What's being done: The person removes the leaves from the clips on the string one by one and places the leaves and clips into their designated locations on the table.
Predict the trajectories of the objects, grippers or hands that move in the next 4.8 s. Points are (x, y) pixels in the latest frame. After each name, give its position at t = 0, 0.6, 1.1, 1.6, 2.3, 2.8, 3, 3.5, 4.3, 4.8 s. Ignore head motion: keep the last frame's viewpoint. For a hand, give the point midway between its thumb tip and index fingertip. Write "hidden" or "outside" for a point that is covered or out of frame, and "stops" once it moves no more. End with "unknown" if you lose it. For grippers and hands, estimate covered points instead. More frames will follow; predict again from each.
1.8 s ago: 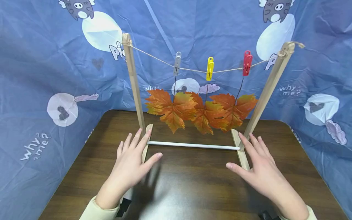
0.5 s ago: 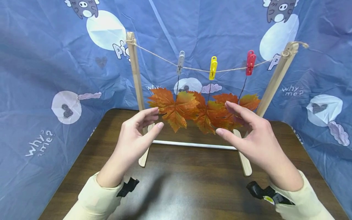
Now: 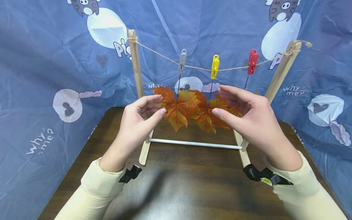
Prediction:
orange maple leaf: (177, 107) (177, 107) (177, 107) (177, 107) (177, 107) (177, 108) (178, 108) (177, 109) (175, 116) (172, 124)
gray clothespin: (183, 61) (183, 61) (183, 61) (183, 61) (183, 61) (181, 63) (181, 63) (181, 64) (186, 48) (196, 49)
left hand: (163, 105) (166, 91) (168, 84) (172, 80) (179, 81) (180, 84) (179, 84) (179, 84) (179, 91) (175, 98)
right hand: (213, 100) (204, 79) (196, 67) (192, 56) (181, 57) (179, 58) (179, 58) (178, 60) (185, 42) (197, 42)

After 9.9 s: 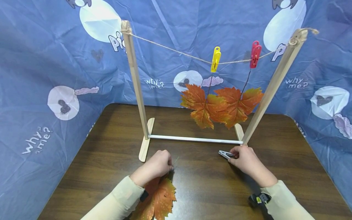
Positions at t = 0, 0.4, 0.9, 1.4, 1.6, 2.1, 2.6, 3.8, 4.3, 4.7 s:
left hand: (170, 166) (171, 168) (173, 168) (173, 165) (173, 163) (177, 156) (179, 147) (183, 138) (184, 132) (188, 127)
right hand: (224, 155) (225, 156) (225, 156) (225, 156) (225, 153) (223, 150) (219, 147) (221, 137) (222, 130) (223, 125)

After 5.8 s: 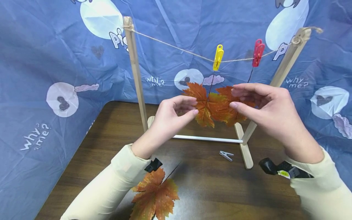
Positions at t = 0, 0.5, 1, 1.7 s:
left hand: (194, 107) (197, 99) (201, 91) (204, 83)
right hand: (228, 98) (229, 83) (225, 69) (224, 54)

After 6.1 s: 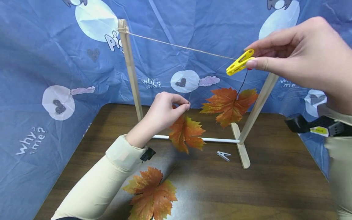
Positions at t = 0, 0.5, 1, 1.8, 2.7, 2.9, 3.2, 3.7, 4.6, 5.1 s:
orange maple leaf: (186, 133) (181, 140) (174, 147) (167, 159) (159, 173) (157, 178) (155, 182) (154, 189) (154, 194) (155, 196)
yellow clothespin: (240, 63) (242, 89) (237, 110) (230, 132) (225, 146) (225, 148) (224, 151) (222, 156) (223, 160) (223, 162)
left hand: (188, 107) (182, 113) (176, 119) (171, 130) (167, 141) (167, 143) (166, 146) (165, 153) (163, 161) (162, 164)
right hand: (245, 60) (243, 88) (236, 107) (230, 130) (225, 145) (224, 147) (223, 149) (222, 155) (222, 160) (222, 162)

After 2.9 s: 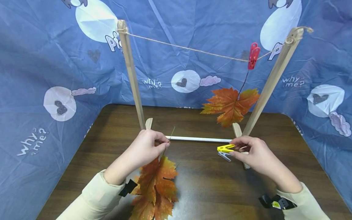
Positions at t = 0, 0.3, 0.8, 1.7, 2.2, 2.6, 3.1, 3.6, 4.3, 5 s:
orange maple leaf: (157, 178) (156, 183) (154, 190) (155, 195) (156, 197) stops
yellow clothespin: (226, 149) (225, 151) (223, 157) (224, 161) (224, 162) stops
left hand: (167, 144) (167, 147) (166, 153) (164, 161) (163, 164) (163, 166) (164, 167) (165, 167) (168, 158) (174, 152)
right hand: (225, 147) (224, 150) (223, 155) (224, 161) (224, 162) (224, 163) (224, 164) (224, 164) (225, 160) (223, 156)

